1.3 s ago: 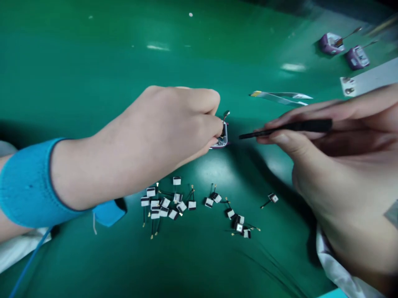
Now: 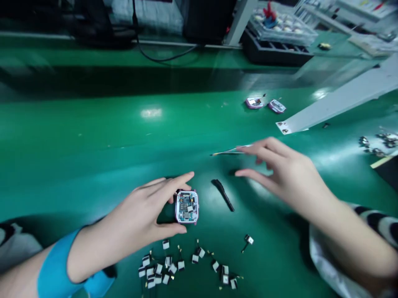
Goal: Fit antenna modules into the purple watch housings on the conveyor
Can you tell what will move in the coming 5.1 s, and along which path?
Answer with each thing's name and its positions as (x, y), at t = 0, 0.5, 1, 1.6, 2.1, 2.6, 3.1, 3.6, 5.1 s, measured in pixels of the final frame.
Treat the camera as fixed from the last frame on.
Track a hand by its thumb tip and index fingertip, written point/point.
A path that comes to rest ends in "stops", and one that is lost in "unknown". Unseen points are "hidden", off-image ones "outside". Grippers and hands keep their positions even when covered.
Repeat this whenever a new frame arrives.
white-tipped metal tweezers: (235, 151) (294, 159) (245, 180) (230, 192) (227, 194) (224, 197) (229, 197) (231, 191) (231, 191)
right hand: (234, 174)/(233, 154) (247, 170)/(256, 157) (214, 189)/(218, 183) (224, 204)/(214, 182) unknown

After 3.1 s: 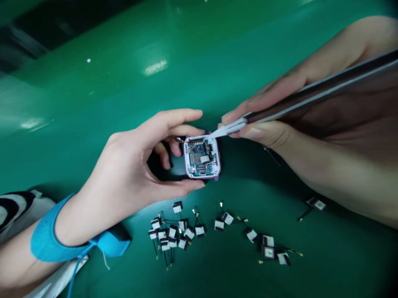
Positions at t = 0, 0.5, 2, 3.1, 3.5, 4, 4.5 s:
left hand: (201, 182)/(205, 116) (200, 181)/(206, 115) (202, 182)/(207, 120) (199, 179)/(207, 96) unknown

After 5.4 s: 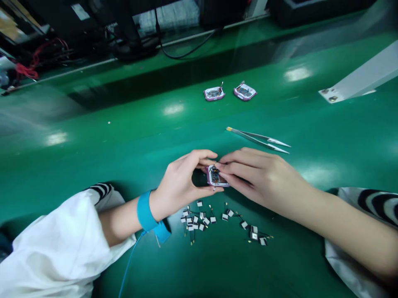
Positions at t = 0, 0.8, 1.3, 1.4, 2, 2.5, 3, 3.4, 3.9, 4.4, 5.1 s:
purple watch housing: (218, 175) (207, 170) (144, 110) (133, 117) (129, 126) stops
purple watch housing: (214, 94) (214, 94) (214, 94) (197, 92) (206, 167) (218, 168) (218, 168) (217, 168) (217, 167) (216, 166) (220, 167)
black pressing tool: (243, 166) (243, 166) (243, 166) (243, 166) (243, 166) (243, 166) (240, 164) (246, 150) (236, 156) (226, 150) (224, 148)
left hand: (227, 193)/(219, 158) (215, 183)/(202, 149) (155, 123)/(137, 106) (143, 121)/(126, 104) (197, 212)/(210, 217) (211, 174)/(216, 170) (212, 176)/(215, 172) (213, 174)/(214, 170) (213, 174)/(214, 172) (210, 172)/(214, 171) (210, 172)/(213, 170)
right hand: (225, 173)/(223, 175) (206, 162)/(207, 160) (206, 95)/(195, 83) (203, 95)/(198, 84) (215, 170)/(204, 144) (238, 158)/(235, 133) (242, 167)/(250, 168) (247, 156)/(240, 149) (232, 157)/(228, 158) (225, 154)/(218, 157) (223, 155)/(221, 158)

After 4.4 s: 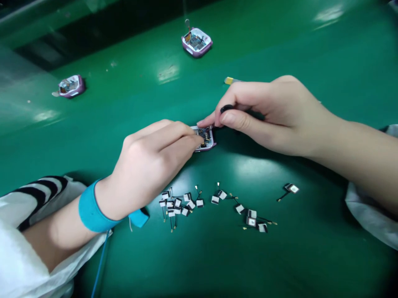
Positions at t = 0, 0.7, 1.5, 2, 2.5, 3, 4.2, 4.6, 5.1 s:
black pressing tool: (224, 114) (224, 114) (257, 111) (249, 118) (248, 116) (248, 121) (221, 136) stops
left hand: (197, 148)/(203, 145) (198, 148)/(203, 144) (198, 146)/(201, 144) (198, 143)/(199, 141) (197, 142)/(200, 143) (197, 142)/(199, 145) (197, 142)/(189, 151) (197, 148)/(198, 149) (196, 146)/(197, 146)
right hand: (219, 118)/(210, 126) (217, 120)/(215, 126) (244, 111)/(235, 112) (241, 113)/(225, 117) (235, 121)/(224, 119) (239, 129)/(232, 119) (202, 145)/(209, 143) (207, 140)/(211, 148) (213, 135)/(235, 151)

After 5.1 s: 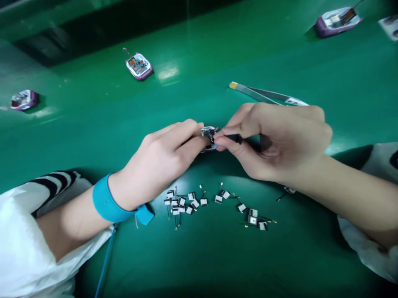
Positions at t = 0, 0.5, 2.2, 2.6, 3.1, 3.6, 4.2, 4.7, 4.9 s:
purple watch housing: (208, 138) (210, 138) (228, 145) (219, 138) (203, 127) (177, 108) (184, 130) (191, 137) (165, 133)
left hand: (205, 146)/(205, 146) (204, 146)/(204, 146) (227, 163)/(229, 106) unknown

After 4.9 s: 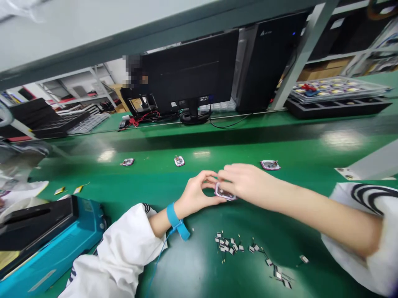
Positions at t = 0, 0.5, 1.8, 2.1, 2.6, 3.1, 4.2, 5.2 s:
purple watch housing: (225, 192) (160, 161) (157, 161) (157, 161) (157, 161) (157, 161) (157, 161) hidden
purple watch housing: (179, 161) (174, 161) (237, 199) (241, 197) (244, 197) stops
black pressing tool: hidden hidden hidden hidden (252, 199) (252, 199) (252, 199) (263, 189)
small square antenna module: hidden hidden (220, 207) (224, 210) (233, 204) (241, 198) (239, 199) (237, 199)
left hand: (225, 197)/(215, 173) (156, 157)/(153, 155) (222, 213)/(225, 211) (228, 213)/(230, 212) (238, 203)/(241, 203) (238, 204)/(241, 204) (243, 202)/(242, 204) (243, 202)/(241, 204)
right hand: (223, 183)/(219, 185) (173, 165)/(174, 160) (234, 196)/(231, 193) (241, 203)/(237, 188) (245, 207)/(240, 193) (245, 207)/(241, 196) (245, 206)/(242, 197) (259, 189)/(249, 189)

